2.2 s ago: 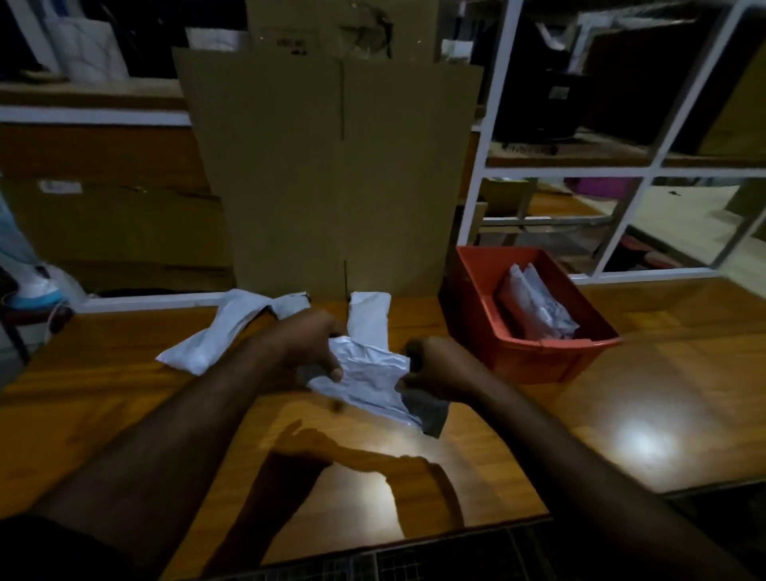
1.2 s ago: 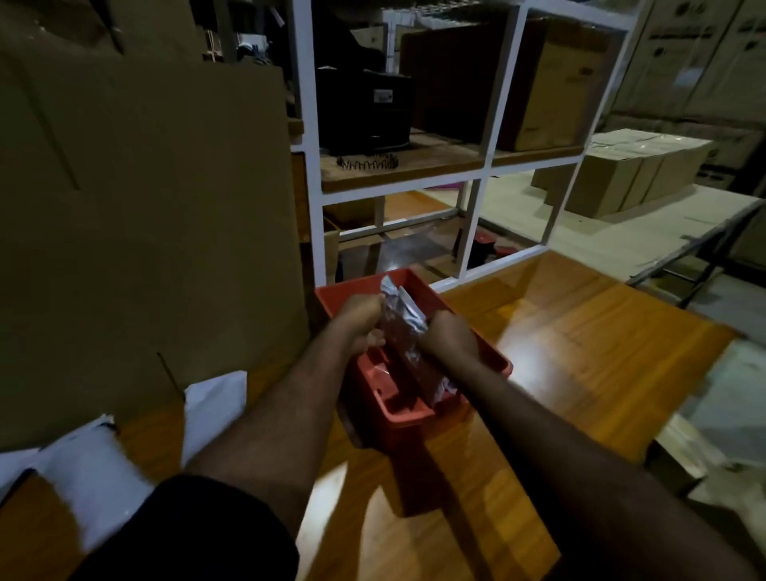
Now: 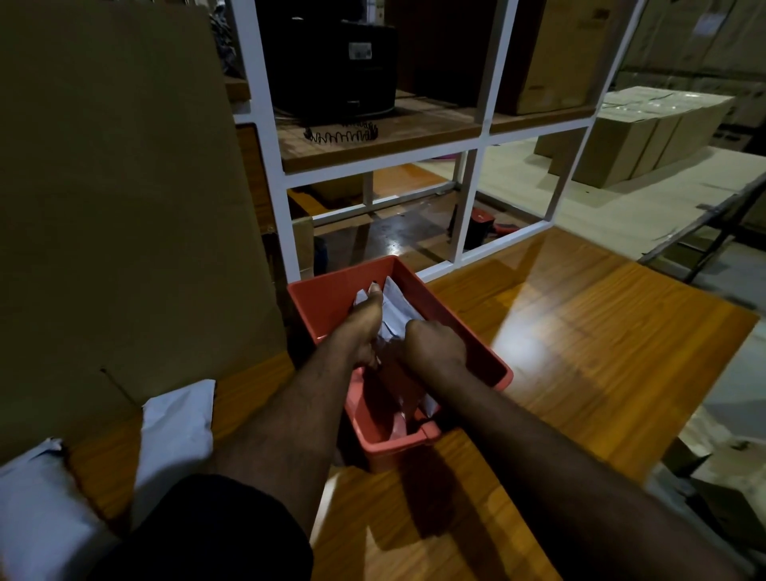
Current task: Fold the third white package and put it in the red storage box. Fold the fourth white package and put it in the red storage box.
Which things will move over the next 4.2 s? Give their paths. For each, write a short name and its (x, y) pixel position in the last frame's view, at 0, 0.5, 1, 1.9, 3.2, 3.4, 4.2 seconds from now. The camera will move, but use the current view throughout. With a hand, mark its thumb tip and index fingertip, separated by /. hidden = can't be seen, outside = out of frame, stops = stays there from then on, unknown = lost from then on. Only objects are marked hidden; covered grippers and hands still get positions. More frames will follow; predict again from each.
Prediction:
white plastic package: (393, 341) (394, 342) (394, 342) (391, 353) (386, 360) stops
white plastic package: (175, 441) (175, 441) (175, 441) (175, 441) (202, 498) (209, 548) outside
left hand: (380, 279)/(385, 309) (380, 286)/(384, 314) (384, 286)/(384, 312) (368, 266)/(370, 291) (109, 507)/(125, 482) (119, 542)/(138, 508) outside
right hand: (392, 345)/(410, 348) (402, 341)/(416, 341) (408, 347)/(414, 348) (388, 321)/(396, 316) (170, 561)/(211, 500) outside/(220, 545) outside

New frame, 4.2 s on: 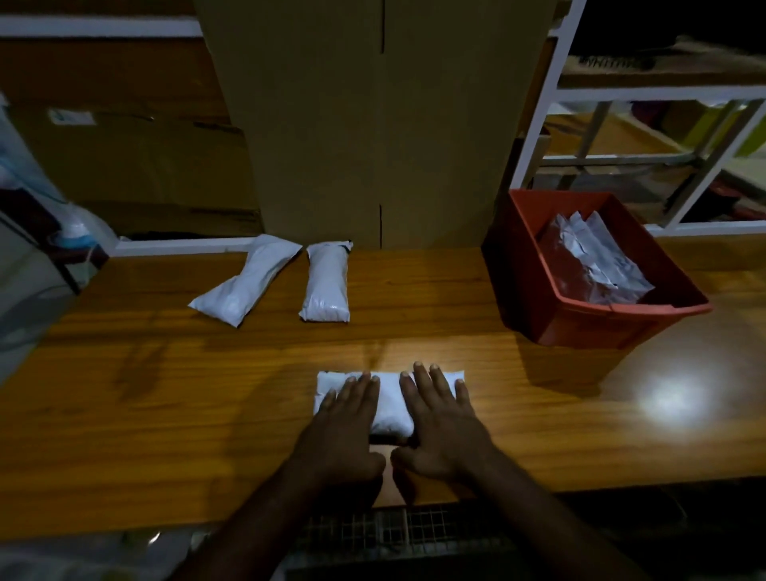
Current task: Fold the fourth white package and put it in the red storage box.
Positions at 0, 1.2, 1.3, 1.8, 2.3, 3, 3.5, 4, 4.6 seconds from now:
white plastic package: (390, 403) (382, 380) (381, 381) (382, 382) (381, 380) (382, 383) (379, 370) stops
left hand: (388, 452)/(375, 374) (380, 387)/(380, 351) (380, 384)/(380, 348) (383, 388)/(377, 351) (380, 390)/(372, 357) (373, 384)/(363, 339) (361, 408)/(367, 374) (387, 424)/(373, 358) (370, 374)/(358, 344)
right hand: (393, 444)/(406, 369) (391, 386)/(393, 352) (389, 383)/(392, 351) (389, 386)/(393, 352) (386, 399)/(387, 362) (395, 386)/(401, 349) (399, 401)/(396, 382) (380, 425)/(380, 357) (386, 377)/(385, 343)

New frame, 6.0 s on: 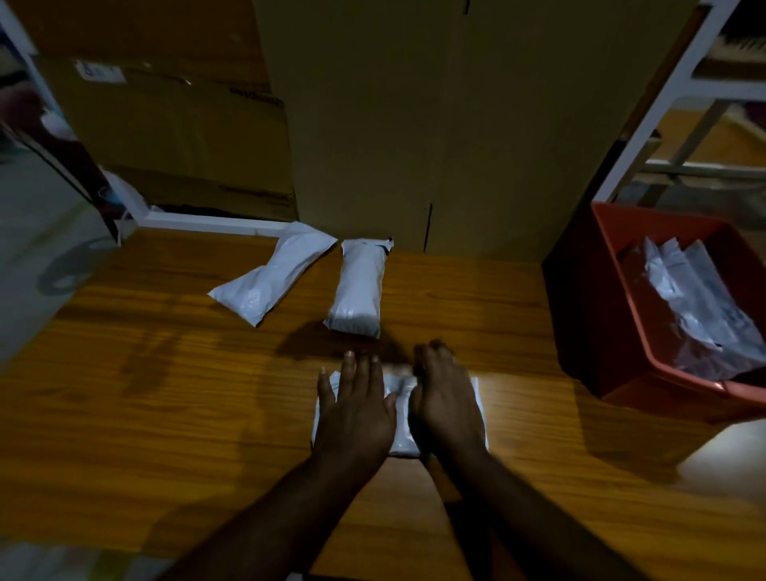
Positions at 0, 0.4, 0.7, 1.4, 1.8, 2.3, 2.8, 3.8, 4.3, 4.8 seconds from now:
white plastic package: (401, 413) (398, 431) (401, 432) (402, 444) (412, 374) (397, 428) (396, 438) (452, 396) outside (674, 284)
left hand: (387, 395)/(368, 370) (380, 375)/(382, 364) (381, 381)/(385, 366) (402, 416)/(393, 377) (394, 365)/(404, 345) (380, 365)/(374, 354) (382, 380)/(365, 354) (437, 375)/(438, 352) outside/(760, 172) (681, 219)/(662, 261)
right hand: (421, 383)/(418, 356) (427, 392)/(415, 364) (415, 382)/(422, 345) (417, 420)/(429, 393) (441, 379)/(425, 349) (416, 372)/(413, 365) (419, 378)/(428, 340) (484, 393)/(499, 384) outside (666, 311)/(659, 304)

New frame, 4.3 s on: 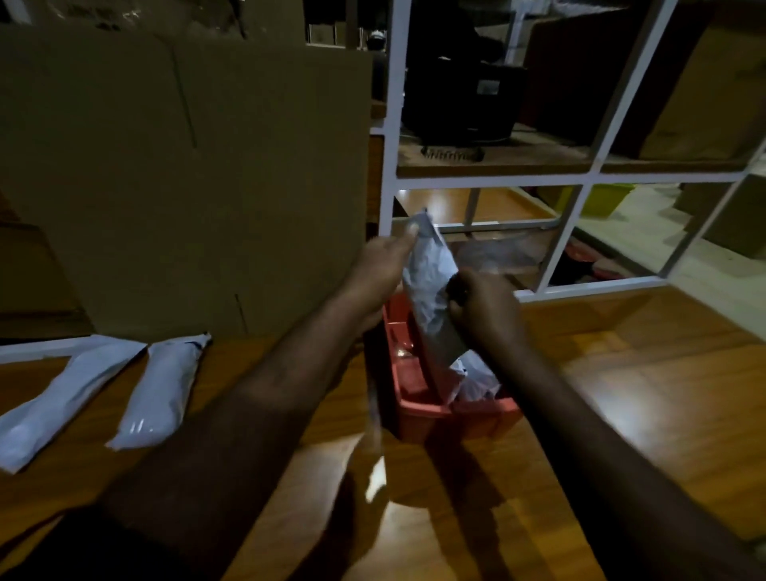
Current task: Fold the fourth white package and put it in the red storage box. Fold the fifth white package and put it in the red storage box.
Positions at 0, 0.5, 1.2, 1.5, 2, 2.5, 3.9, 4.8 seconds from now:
white plastic package: (433, 300) (434, 325) (439, 327) (438, 326) (438, 331) (434, 329) (420, 349) (420, 349)
white plastic package: (160, 393) (160, 393) (160, 393) (160, 393) (160, 393) (160, 393) (167, 374) (199, 437)
left hand: (416, 227)/(419, 244) (421, 275)/(431, 308) (427, 285)/(428, 319) (427, 276)/(422, 301) (433, 274)/(417, 293) (441, 268)/(420, 295) (187, 382)/(186, 373) (177, 421)/(188, 405)
right hand: (454, 297)/(447, 292) (429, 351)/(428, 345) (424, 374)/(425, 339) (433, 397)/(424, 336) (430, 394)/(425, 333) (421, 376)/(431, 323) (195, 378)/(198, 358) (198, 432)/(198, 409)

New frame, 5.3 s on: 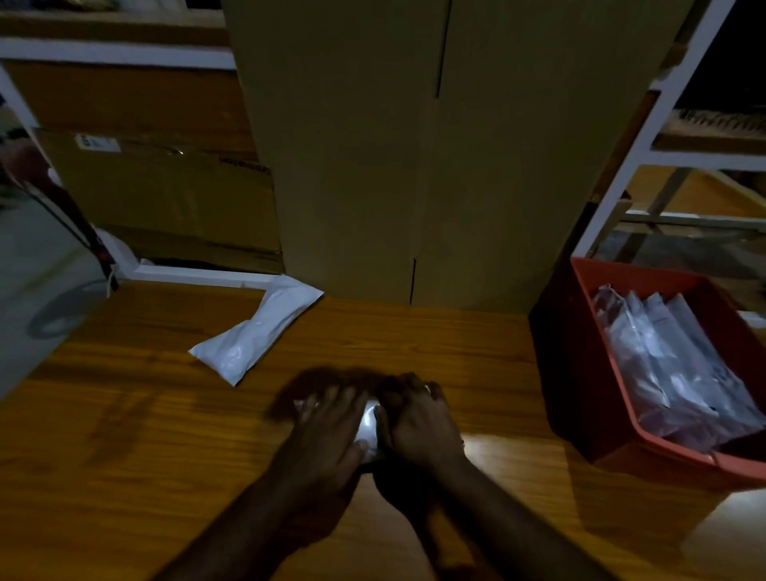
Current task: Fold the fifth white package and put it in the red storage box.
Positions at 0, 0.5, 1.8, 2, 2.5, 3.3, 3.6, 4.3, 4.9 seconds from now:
white plastic package: (367, 428) (367, 428) (369, 460) (365, 466) (362, 449) (361, 474) (358, 475) (353, 474) (356, 481)
left hand: (366, 433)/(364, 383) (381, 443)/(367, 387) (352, 416)/(340, 393) (366, 432)/(362, 415) (350, 472)/(355, 450) (359, 400)/(346, 384) (350, 400)/(346, 403) (358, 433)/(346, 393) (348, 451)/(346, 418)
right hand: (376, 409)/(377, 396) (378, 416)/(381, 378) (386, 413)/(397, 373) (388, 419)/(391, 399) (390, 478)/(385, 434) (378, 400)/(395, 361) (394, 406)/(402, 368) (370, 443)/(385, 404) (372, 454)/(388, 428)

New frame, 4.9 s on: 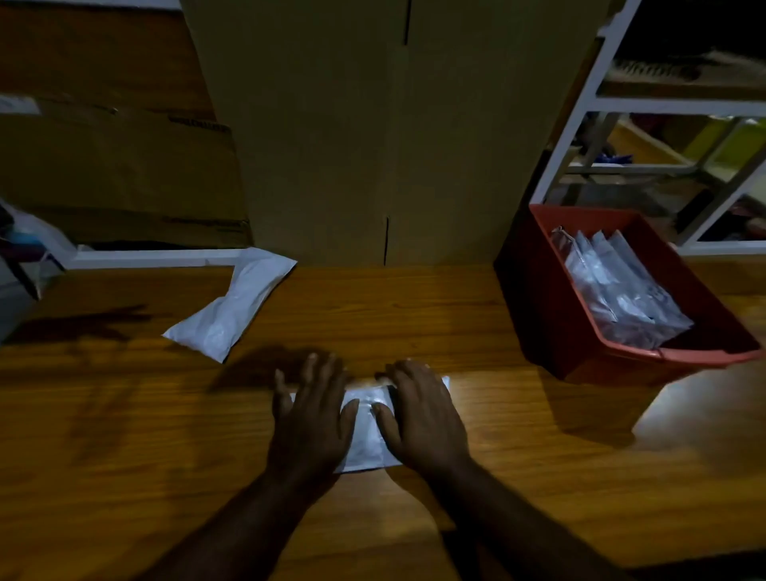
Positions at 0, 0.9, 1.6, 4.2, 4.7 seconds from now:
white plastic package: (366, 426) (366, 425) (369, 428) (587, 288) (581, 295)
left hand: (353, 402)/(344, 375) (353, 437)/(344, 398) (361, 497)/(356, 417) unknown
right hand: (377, 401)/(386, 377) (378, 428)/(388, 377) (367, 459)/(376, 402) (589, 259)/(585, 264) (569, 284)/(578, 289)

